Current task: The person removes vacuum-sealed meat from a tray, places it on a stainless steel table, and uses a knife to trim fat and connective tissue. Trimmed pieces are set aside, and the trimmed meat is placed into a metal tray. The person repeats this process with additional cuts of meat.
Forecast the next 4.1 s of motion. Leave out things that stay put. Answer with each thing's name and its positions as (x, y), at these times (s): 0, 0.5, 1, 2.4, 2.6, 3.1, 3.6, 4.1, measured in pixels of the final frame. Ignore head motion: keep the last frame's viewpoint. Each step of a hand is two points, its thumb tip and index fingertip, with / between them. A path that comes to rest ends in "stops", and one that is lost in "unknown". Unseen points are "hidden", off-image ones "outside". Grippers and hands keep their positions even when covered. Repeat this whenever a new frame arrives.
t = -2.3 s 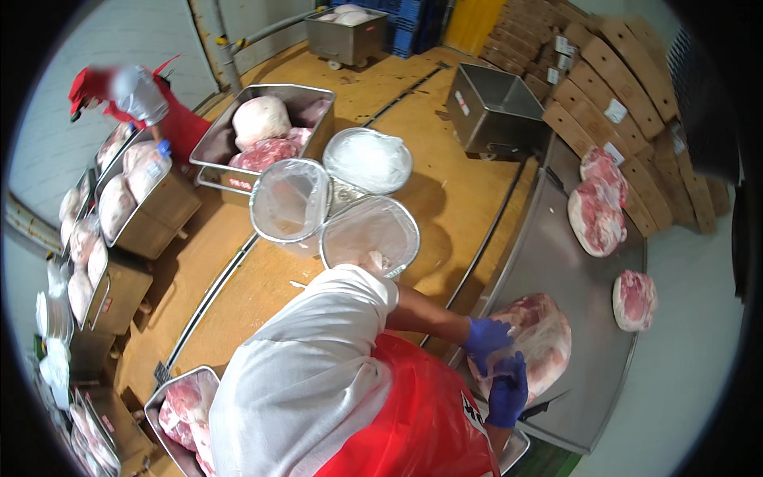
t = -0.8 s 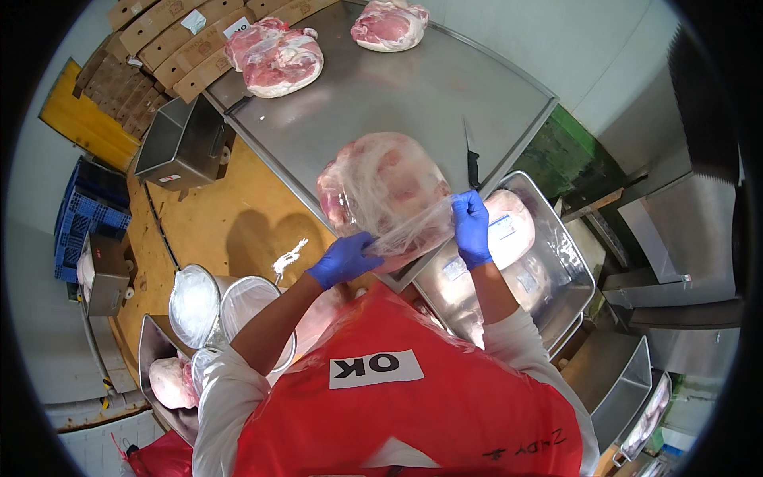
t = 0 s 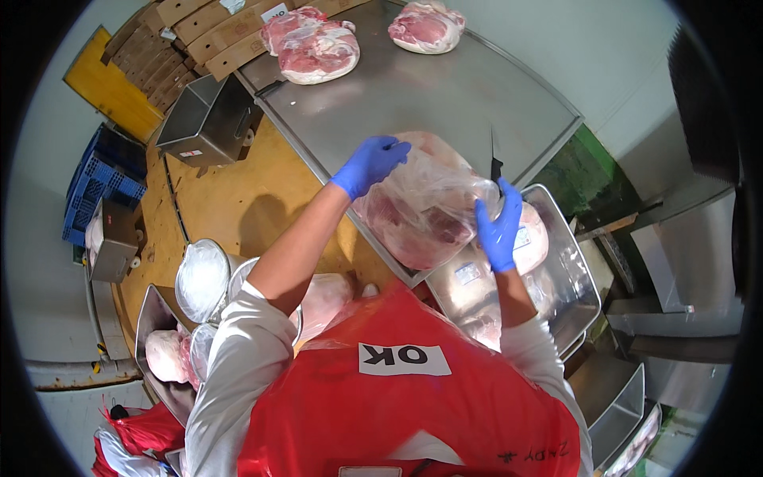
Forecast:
large raw pork leg: (416, 203) (416, 203) (397, 165) (384, 151) (391, 162) (408, 193) (415, 210) (424, 212)
clear plastic bag: (433, 191) (417, 174) (408, 156) (388, 181) (394, 187) (415, 217) (419, 228) (419, 229)
left hand: (408, 145)/(402, 160) (405, 203)/(386, 189) (389, 173)/(382, 159) (352, 229)/(344, 235) (341, 172)/(328, 157) (349, 180)/(341, 168) (346, 198)/(336, 190) (351, 220)/(344, 224)
right hand: (478, 200)/(500, 183) (433, 242)/(438, 195) (415, 209)/(415, 170) (436, 207)/(430, 196) (444, 219)/(446, 217) (441, 260)/(442, 253) (454, 250)/(474, 249) (483, 255)/(487, 261)

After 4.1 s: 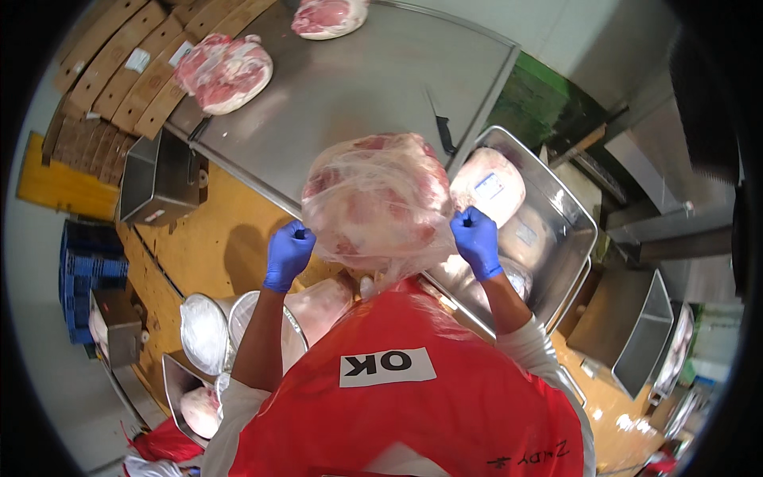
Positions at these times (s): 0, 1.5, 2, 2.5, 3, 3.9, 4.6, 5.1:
large raw pork leg: (377, 198) (380, 194) (376, 198) (378, 203) (384, 197) (382, 197) (365, 208) (342, 153)
clear plastic bag: (377, 217) (369, 208) (367, 216) (374, 220) (382, 212) (387, 222) (359, 227) (341, 200)
left hand: (309, 232)/(304, 239) (259, 240)/(266, 240) (313, 251)/(319, 253) (330, 264)/(335, 255) (362, 277)/(368, 269) (340, 270)/(348, 267) (303, 243)/(309, 255) (271, 275)/(277, 281)
right hand: (451, 219)/(458, 224) (540, 179)/(541, 181) (439, 181)/(435, 170) (472, 196)/(477, 173) (465, 189)/(466, 179) (474, 226)/(468, 233) (461, 188)/(458, 201) (458, 220)/(453, 225)

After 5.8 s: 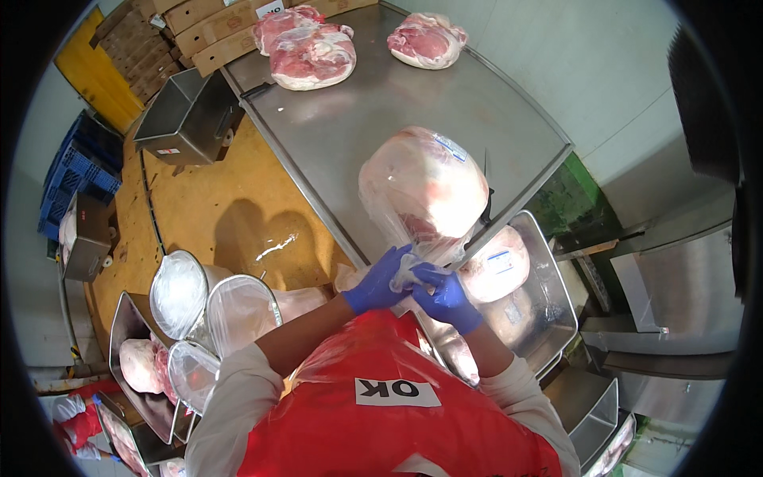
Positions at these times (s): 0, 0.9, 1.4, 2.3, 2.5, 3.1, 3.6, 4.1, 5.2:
large raw pork leg: (424, 185) (414, 199) (408, 199) (420, 204) (406, 221) (410, 181) (404, 169) (405, 195) (405, 244)
clear plastic bag: (415, 221) (389, 241) (384, 242) (405, 233) (396, 243) (383, 228) (375, 212) (380, 230) (387, 257)
left hand: (410, 294)/(418, 263) (346, 308)/(341, 299) (336, 296)/(336, 287) (372, 239)/(377, 247) (373, 242)/(382, 245) (287, 278)/(292, 269) (301, 239)/(308, 241) (336, 275)/(328, 270) (322, 283)/(305, 269)
right hand: (412, 291)/(409, 280) (456, 158)/(459, 159) (433, 182)/(443, 160) (447, 270)/(443, 270) (464, 276)/(460, 284) (431, 281)/(429, 280) (416, 206)/(425, 207) (426, 208)/(445, 197) (488, 245)/(498, 234)

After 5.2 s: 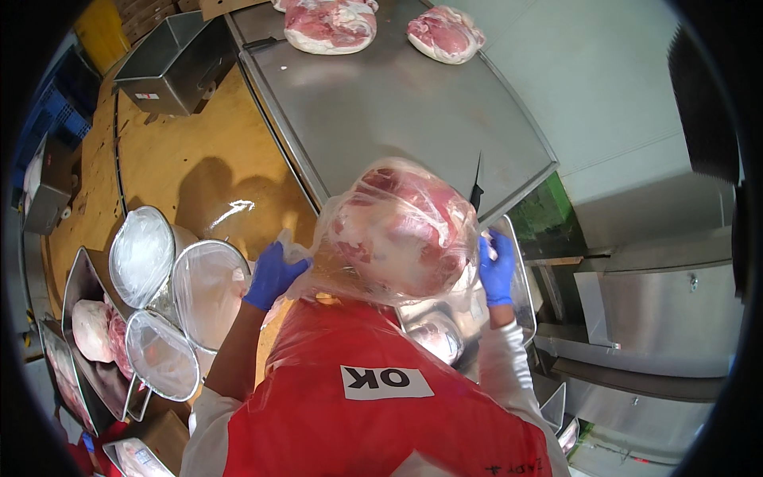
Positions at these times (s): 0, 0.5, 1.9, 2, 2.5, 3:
clear plastic bag: (381, 241) (369, 238) (385, 228) (382, 227) stops
left hand: (309, 261)/(289, 243) (314, 250)/(300, 233) (317, 211)/(319, 208) (308, 204)/(308, 201) (290, 199)/(301, 197) (306, 201)/(305, 198)
right hand: (480, 242)/(489, 232) (375, 147)/(375, 151) (463, 256)/(467, 242) (471, 256)/(472, 245) (450, 280)/(448, 274) (453, 289)/(449, 285)

